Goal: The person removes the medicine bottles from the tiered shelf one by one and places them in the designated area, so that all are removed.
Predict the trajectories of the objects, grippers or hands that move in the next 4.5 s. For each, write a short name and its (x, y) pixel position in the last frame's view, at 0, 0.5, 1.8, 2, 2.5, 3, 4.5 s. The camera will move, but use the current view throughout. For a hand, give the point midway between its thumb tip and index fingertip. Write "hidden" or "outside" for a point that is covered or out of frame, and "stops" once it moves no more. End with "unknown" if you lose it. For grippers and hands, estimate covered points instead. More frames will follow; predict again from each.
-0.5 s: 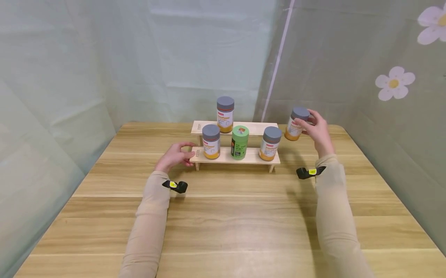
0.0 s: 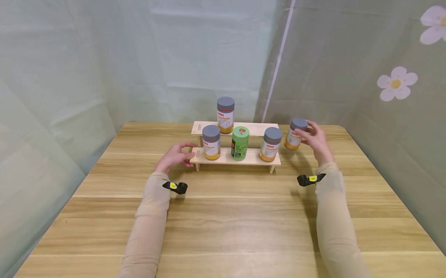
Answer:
gray-capped medicine bottle: (295, 134) (293, 141) (294, 140) (294, 140) (294, 140) (290, 143) (290, 143)

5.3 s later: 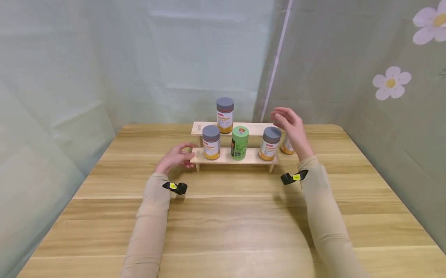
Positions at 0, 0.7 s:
right hand: (268, 111) (255, 103)

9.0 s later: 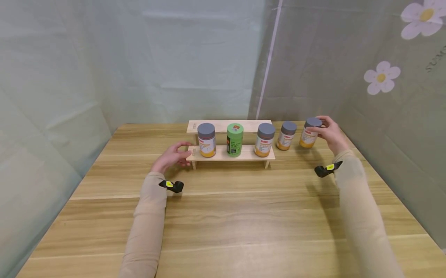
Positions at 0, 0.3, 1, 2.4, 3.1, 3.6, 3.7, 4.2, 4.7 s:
right hand: (303, 122) (301, 125) (300, 128) (302, 128) (308, 122) (306, 119) (304, 119) (296, 119) (291, 121)

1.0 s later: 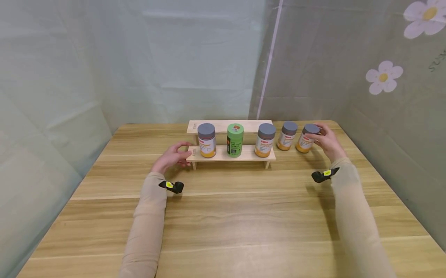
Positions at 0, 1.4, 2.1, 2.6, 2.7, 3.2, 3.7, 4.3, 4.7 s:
right hand: (301, 128) (303, 129) (309, 122) (307, 119) (305, 119) (297, 119) (291, 121) (284, 122) (282, 124)

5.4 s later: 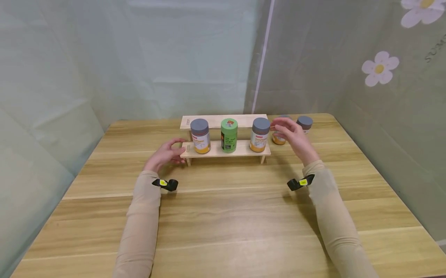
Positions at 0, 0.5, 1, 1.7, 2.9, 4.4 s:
gray-capped medicine bottle: (259, 134) (259, 134) (259, 134) (260, 135) (282, 129) (306, 127)
right hand: (267, 123) (260, 125) (257, 126) (255, 126) (276, 120) (303, 119)

